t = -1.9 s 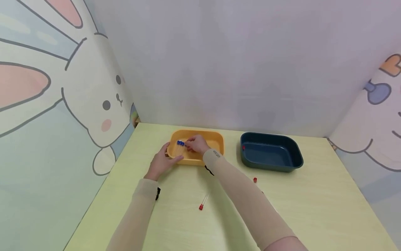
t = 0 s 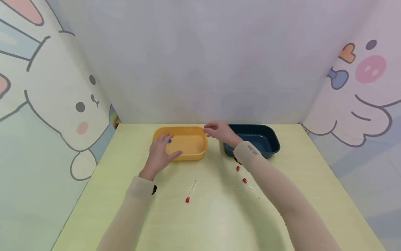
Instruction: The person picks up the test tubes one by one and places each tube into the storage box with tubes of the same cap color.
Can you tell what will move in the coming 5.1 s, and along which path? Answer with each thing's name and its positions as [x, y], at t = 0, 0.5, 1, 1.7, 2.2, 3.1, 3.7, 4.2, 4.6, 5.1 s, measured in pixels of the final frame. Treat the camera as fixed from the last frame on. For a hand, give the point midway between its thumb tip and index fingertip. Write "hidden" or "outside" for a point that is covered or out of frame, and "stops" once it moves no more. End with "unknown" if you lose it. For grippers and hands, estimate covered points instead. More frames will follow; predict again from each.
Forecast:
red-capped test tube: [191, 192] [191, 192] [191, 192] [191, 192] [191, 192] [192, 187] [196, 181] [201, 172] [204, 166] [212, 157]
left hand: [176, 144] [181, 149] [186, 158] [192, 181] [192, 192] [190, 191] [194, 186] [198, 177] [203, 170] [212, 161]
right hand: [203, 129] [217, 129] [228, 132] [240, 135] [257, 136] [278, 139] stops

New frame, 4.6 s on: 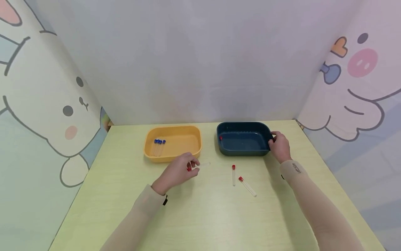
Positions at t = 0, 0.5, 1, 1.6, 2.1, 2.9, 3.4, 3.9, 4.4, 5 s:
red-capped test tube: [199, 167] [207, 158] [213, 150] [215, 146] [218, 144] [226, 136] [231, 135] [232, 136] [233, 137] hidden
left hand: [198, 171] [207, 161] [214, 153] [216, 147] [219, 140] [227, 131] [232, 130] [234, 131] [235, 135] [234, 139]

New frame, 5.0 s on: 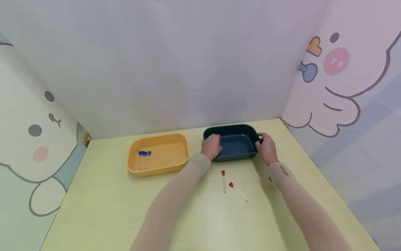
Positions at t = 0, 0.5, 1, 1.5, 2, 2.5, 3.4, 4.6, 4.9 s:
left hand: [221, 143] [221, 147] [221, 148] [221, 144] [219, 142] [221, 146] [228, 171] [228, 184] [228, 183]

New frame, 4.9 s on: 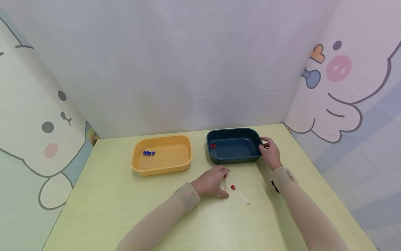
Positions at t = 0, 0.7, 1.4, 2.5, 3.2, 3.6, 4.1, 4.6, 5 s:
red-capped test tube: [226, 184] [229, 165] [225, 145] [220, 147] hidden hidden hidden hidden hidden
left hand: [230, 185] [234, 166] [229, 145] [224, 147] [223, 148] [222, 149] [225, 148] [229, 149] [234, 154]

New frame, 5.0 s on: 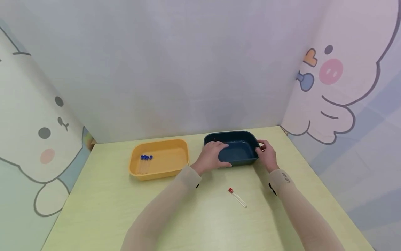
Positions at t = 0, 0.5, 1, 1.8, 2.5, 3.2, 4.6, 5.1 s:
red-capped test tube: [238, 198] [238, 198] [238, 198] [240, 198] [239, 198] [237, 197] [228, 151] [222, 147]
left hand: [231, 157] [237, 171] [237, 188] [241, 196] [243, 200] [241, 199] [233, 153] [226, 147]

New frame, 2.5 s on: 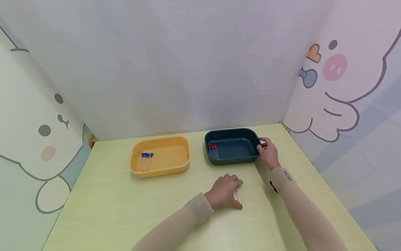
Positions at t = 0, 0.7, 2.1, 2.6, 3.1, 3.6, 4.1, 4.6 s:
red-capped test tube: [239, 196] [238, 195] [229, 149] [222, 145] [220, 147] [219, 149] hidden hidden
left hand: [243, 198] [242, 197] [234, 151] [227, 145] [224, 148] stops

